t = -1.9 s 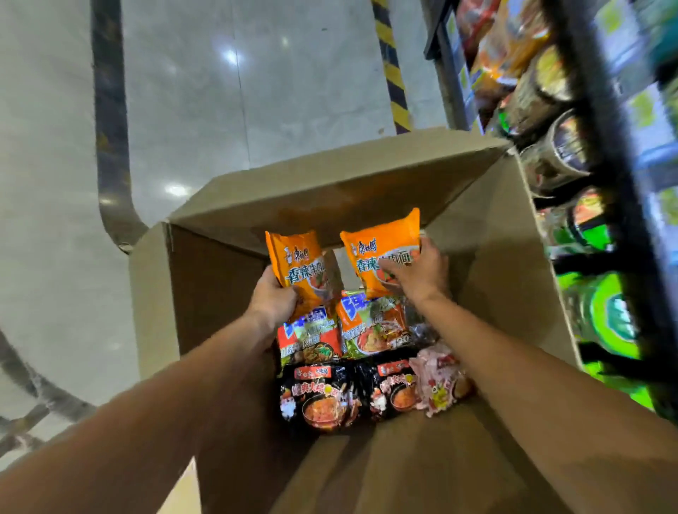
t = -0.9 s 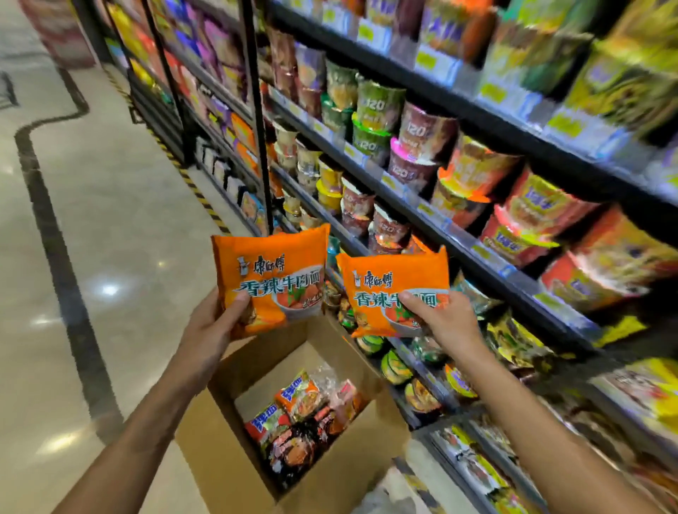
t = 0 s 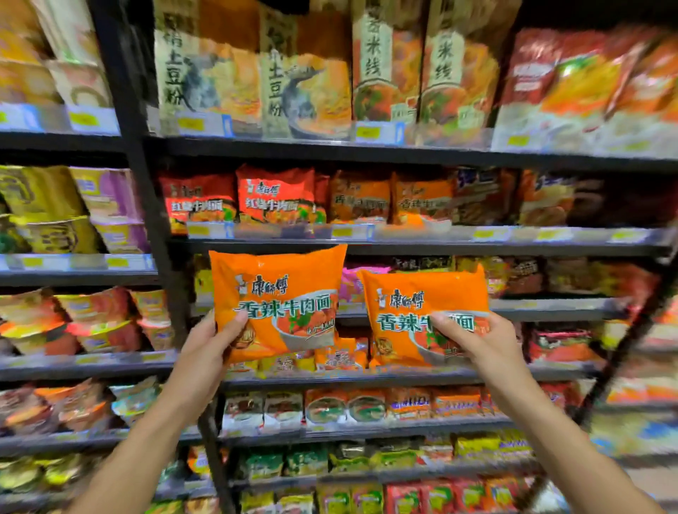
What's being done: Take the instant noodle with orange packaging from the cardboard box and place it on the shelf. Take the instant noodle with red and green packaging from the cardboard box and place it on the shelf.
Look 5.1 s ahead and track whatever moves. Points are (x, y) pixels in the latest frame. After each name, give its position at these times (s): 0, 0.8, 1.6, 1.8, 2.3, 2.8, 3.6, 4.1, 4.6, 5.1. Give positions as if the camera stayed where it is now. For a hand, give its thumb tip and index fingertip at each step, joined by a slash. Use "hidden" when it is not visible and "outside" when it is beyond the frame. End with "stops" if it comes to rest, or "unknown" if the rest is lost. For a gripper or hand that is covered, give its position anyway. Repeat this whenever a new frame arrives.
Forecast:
orange instant noodle packet: (279, 301) (372, 194) (386, 199) (374, 200) (368, 198) (369, 201) (369, 201) (369, 201) hidden hidden
orange instant noodle packet: (426, 316) (476, 249) (467, 201) (453, 195) (431, 198) (435, 202) (435, 202) (435, 202) hidden hidden
left hand: (252, 317)/(255, 300) (350, 208)/(355, 193) (354, 205)/(352, 169) (350, 208)/(371, 199) (375, 224)/(368, 206) (386, 234)/(369, 208) (386, 234)/(381, 207) (297, 360)/(263, 347) outside outside
right hand: (435, 319)/(434, 322) (484, 251)/(479, 251) (473, 201)/(471, 201) (459, 194)/(462, 193) (438, 193)/(438, 213) (427, 240)/(420, 219) (438, 232)/(430, 213) (347, 329)/(326, 306) outside outside

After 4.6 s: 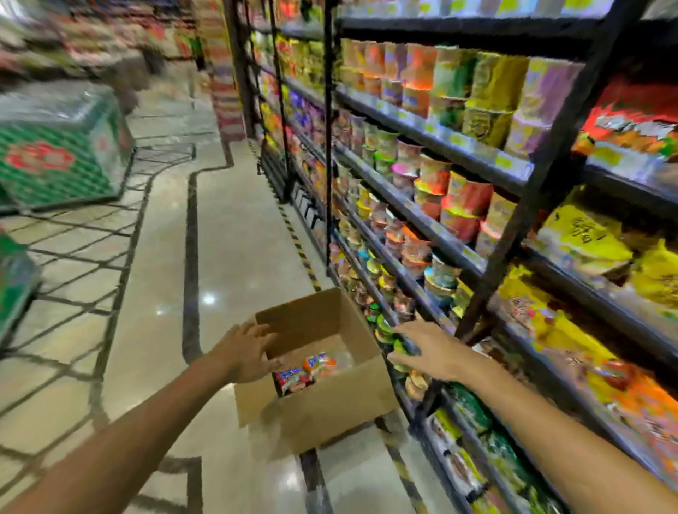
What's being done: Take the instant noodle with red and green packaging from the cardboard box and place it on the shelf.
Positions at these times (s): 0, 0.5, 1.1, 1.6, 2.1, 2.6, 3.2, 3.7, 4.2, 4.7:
red and green instant noodle packet: (290, 378) (290, 378) (290, 378) (290, 378) (290, 378) (291, 369) (286, 355) (282, 318) (265, 239) (292, 188)
orange and green instant noodle packet: (320, 366) (320, 366) (320, 366) (320, 366) (320, 366) (318, 366) (319, 375) (321, 334) (329, 250) (374, 200)
left hand: (285, 359)/(278, 330) (259, 352)/(254, 336) (289, 314)/(281, 312) (290, 347)/(286, 346) (291, 378)/(276, 385) (295, 370)/(286, 375) (288, 358)/(282, 355) (284, 321)/(277, 318) (265, 241)/(260, 236) (289, 187)/(286, 183)
right hand: (383, 355)/(392, 328) (332, 340)/(339, 322) (329, 299)/(334, 295) (322, 334)/(321, 329) (325, 363)/(325, 358) (325, 364)/(325, 358) (313, 369)/(329, 365) (317, 330)/(323, 328) (323, 248)/(329, 246) (363, 196)/(373, 197)

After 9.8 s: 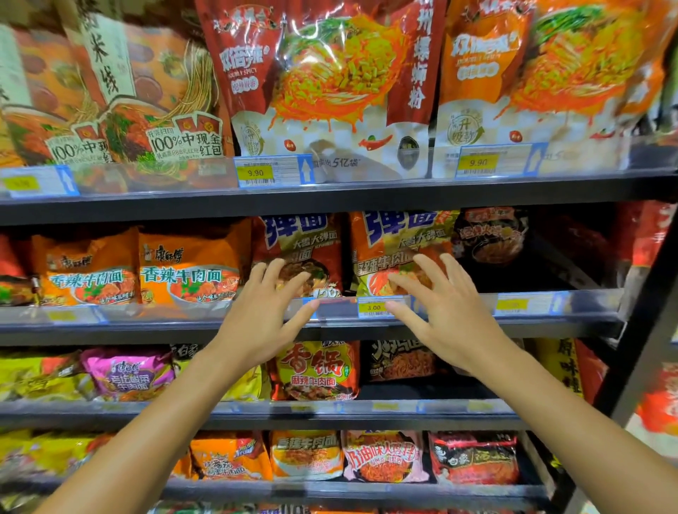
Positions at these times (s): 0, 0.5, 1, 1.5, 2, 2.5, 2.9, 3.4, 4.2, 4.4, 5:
left hand: (312, 300)/(304, 275) (305, 317)/(307, 287) outside unknown
right hand: (392, 302)/(392, 277) (387, 308)/(390, 284) outside/(78, 495) outside outside outside outside outside outside outside outside

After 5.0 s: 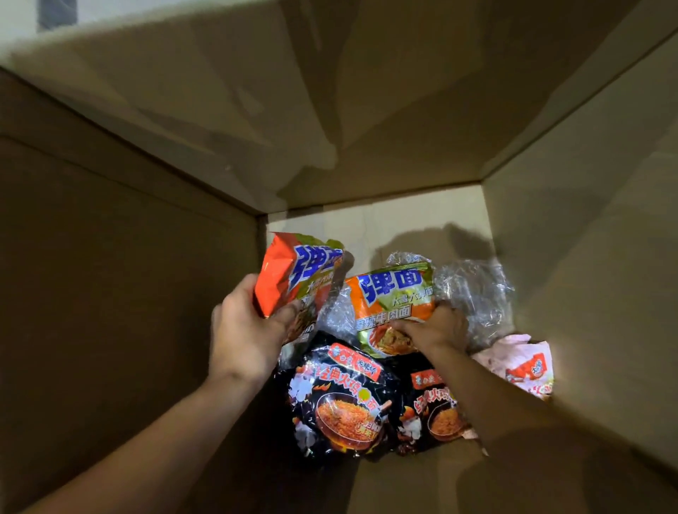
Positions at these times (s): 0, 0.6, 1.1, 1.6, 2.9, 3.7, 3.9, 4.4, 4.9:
red and green instant noodle packet: (300, 281) (274, 240) hidden hidden hidden hidden hidden hidden hidden
orange and green instant noodle packet: (391, 307) (428, 273) hidden hidden hidden hidden hidden hidden hidden
left hand: (295, 306)/(285, 291) (272, 282)/(256, 263) unknown
right hand: (382, 322)/(425, 313) (427, 304)/(456, 295) unknown

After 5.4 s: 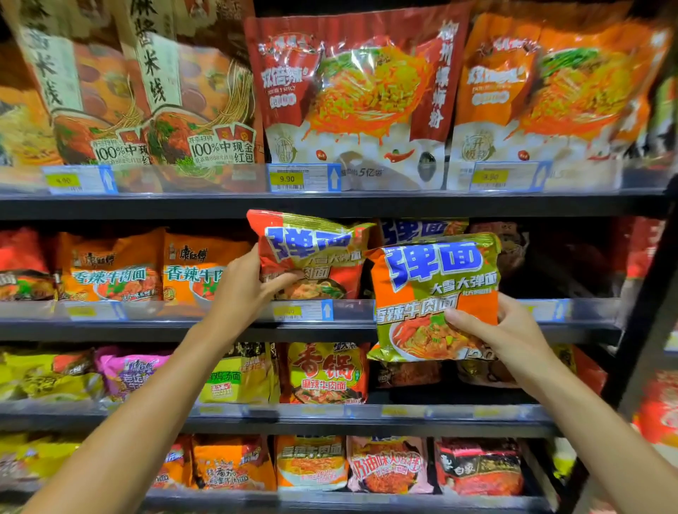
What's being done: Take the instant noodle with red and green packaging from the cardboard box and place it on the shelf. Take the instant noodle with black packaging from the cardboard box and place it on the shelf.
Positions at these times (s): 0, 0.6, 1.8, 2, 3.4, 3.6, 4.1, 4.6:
orange and green instant noodle packet: (435, 299) (425, 264) (399, 261) (388, 268) (388, 268) hidden hidden hidden
left hand: (302, 276)/(283, 256) (330, 309)/(327, 274) (385, 333)/(391, 294) (371, 329)/(376, 285) outside unknown
right hand: (448, 313)/(450, 292) (439, 261)/(437, 260) (419, 285)/(452, 276) (437, 282)/(477, 236) outside outside outside outside

